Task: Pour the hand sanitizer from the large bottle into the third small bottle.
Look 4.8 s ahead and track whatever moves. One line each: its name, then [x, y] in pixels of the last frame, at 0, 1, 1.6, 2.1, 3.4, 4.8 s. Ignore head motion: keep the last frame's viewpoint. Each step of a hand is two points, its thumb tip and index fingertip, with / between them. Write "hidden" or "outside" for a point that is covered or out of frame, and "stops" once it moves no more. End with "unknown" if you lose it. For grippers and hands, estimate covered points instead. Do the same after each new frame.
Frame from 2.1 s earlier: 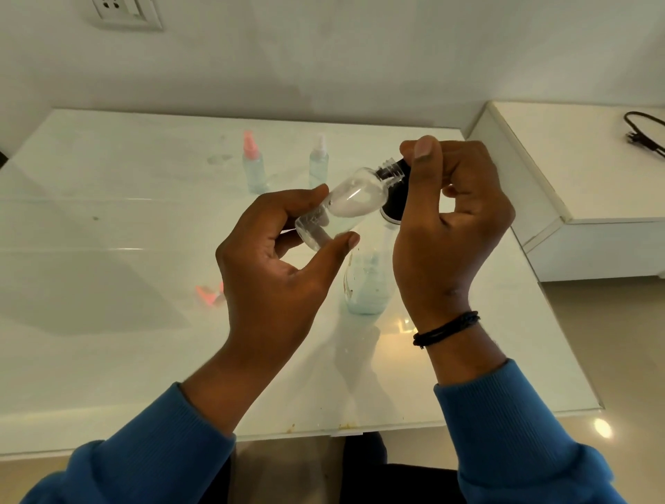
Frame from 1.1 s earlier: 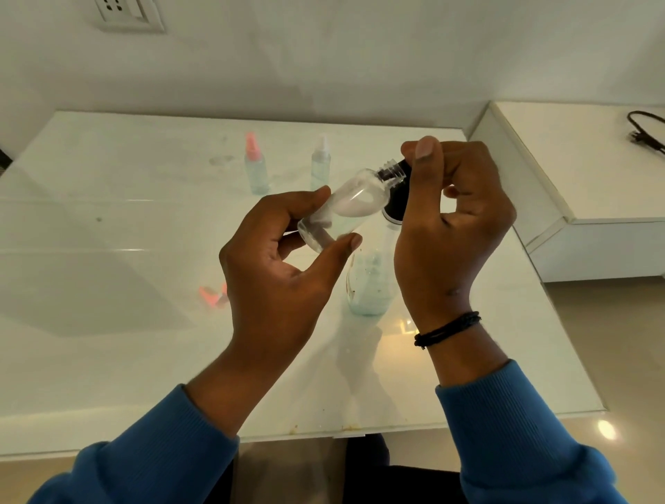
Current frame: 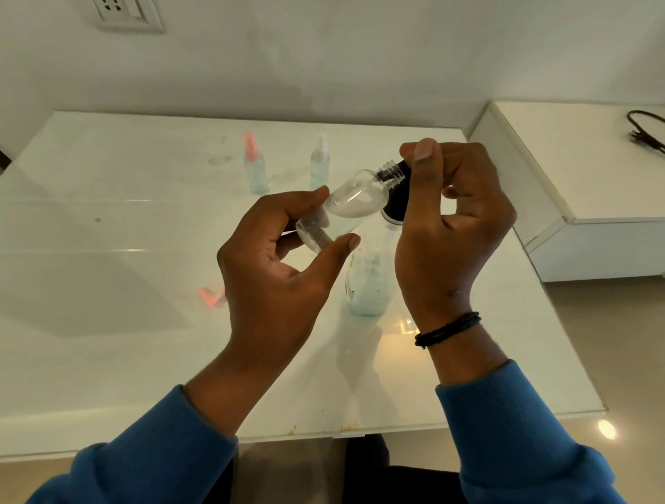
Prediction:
right hand: [434, 150]/[413, 173] [442, 141]/[415, 164] [439, 147]/[413, 175] [446, 140]/[418, 167] [439, 142]/[415, 171] [440, 142]/[415, 171]

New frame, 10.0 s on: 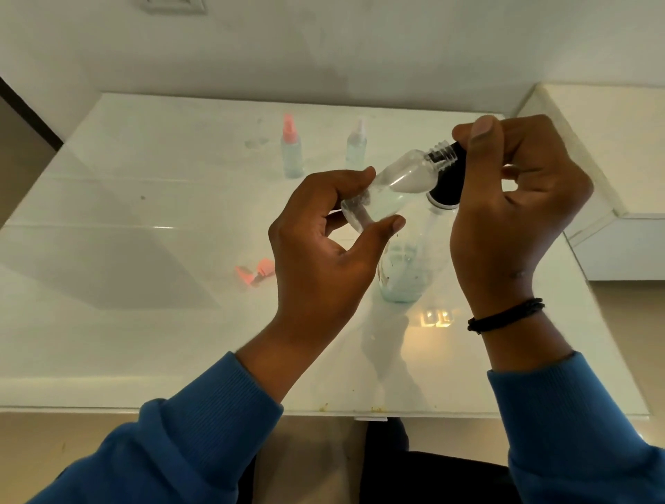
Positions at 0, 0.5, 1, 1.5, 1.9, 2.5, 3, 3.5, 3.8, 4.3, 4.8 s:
right hand: [497, 122]/[465, 147] [498, 120]/[466, 145] [506, 116]/[469, 145] [509, 115]/[474, 145] [501, 119]/[469, 157] [496, 123]/[467, 164] [511, 110]/[476, 146] [492, 120]/[463, 157] [492, 114]/[461, 154] [497, 116]/[468, 157] [491, 123]/[461, 164]

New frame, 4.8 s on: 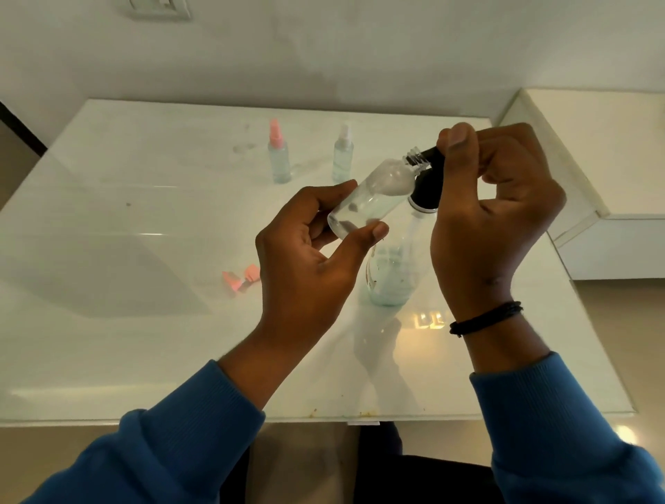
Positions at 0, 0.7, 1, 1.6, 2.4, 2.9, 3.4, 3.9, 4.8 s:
right hand: [468, 132]/[441, 171] [470, 129]/[445, 169] [475, 126]/[449, 165] [467, 136]/[443, 174] [470, 133]/[445, 168] [475, 124]/[450, 163] [469, 132]/[444, 166] [473, 134]/[446, 164] [490, 120]/[457, 154]

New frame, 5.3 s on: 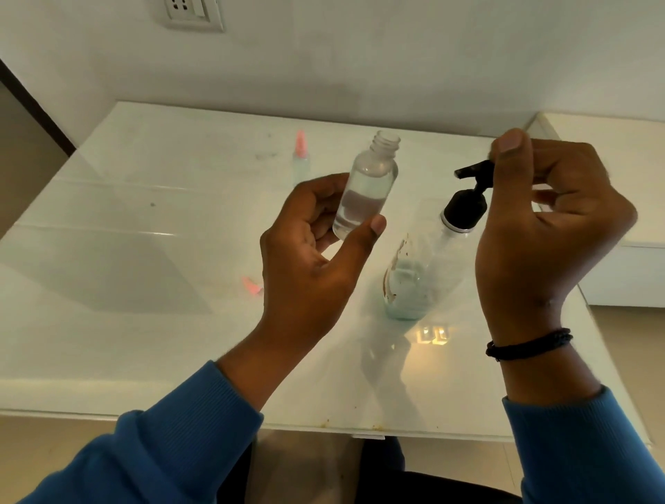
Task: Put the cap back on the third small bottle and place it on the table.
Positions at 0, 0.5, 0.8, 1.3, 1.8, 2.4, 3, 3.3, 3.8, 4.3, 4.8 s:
small clear plastic bottle: [367, 188] [240, 142] [242, 159] [248, 171] outside hidden hidden hidden hidden hidden hidden
pink pump cap with dip tube: [253, 286] [253, 286] [253, 286] [255, 286] [252, 124] hidden hidden hidden hidden hidden hidden
left hand: [375, 220]/[346, 182] [260, 171]/[222, 147] [261, 187]/[224, 150] [267, 195]/[236, 160] [176, 34]/outside unknown
right hand: [528, 131]/[497, 162] [305, 208]/[304, 213] [280, 286]/[258, 267] [283, 292]/[262, 287] [262, 151]/[251, 121] unknown

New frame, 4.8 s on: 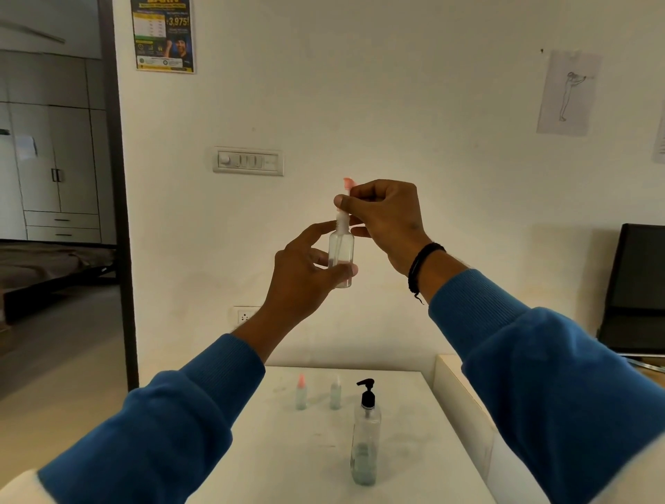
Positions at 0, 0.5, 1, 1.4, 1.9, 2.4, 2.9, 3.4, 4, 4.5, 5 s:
pink pump cap with dip tube: [345, 201] [342, 205] [339, 210] [340, 210] [340, 213] [340, 215] [338, 216] [341, 217] [343, 217] [347, 221] [348, 227]
left hand: [357, 263]/[334, 222] [355, 263]/[333, 224] [352, 260]/[332, 222] [353, 259]/[331, 223] [353, 260]/[332, 226] [354, 262]/[333, 229] [352, 262]/[331, 232] [353, 261]/[334, 229] [353, 263]/[337, 231] [352, 267]/[340, 236] [351, 275]/[338, 241]
right hand: [338, 199]/[346, 200] [337, 199]/[344, 204] [339, 207]/[340, 206] [339, 209]/[339, 212] [342, 214]/[342, 212] [339, 216]/[342, 211] [333, 218]/[344, 212] [332, 221]/[349, 213] [343, 216]/[351, 214] [337, 225]/[349, 214] [338, 225]/[356, 221]

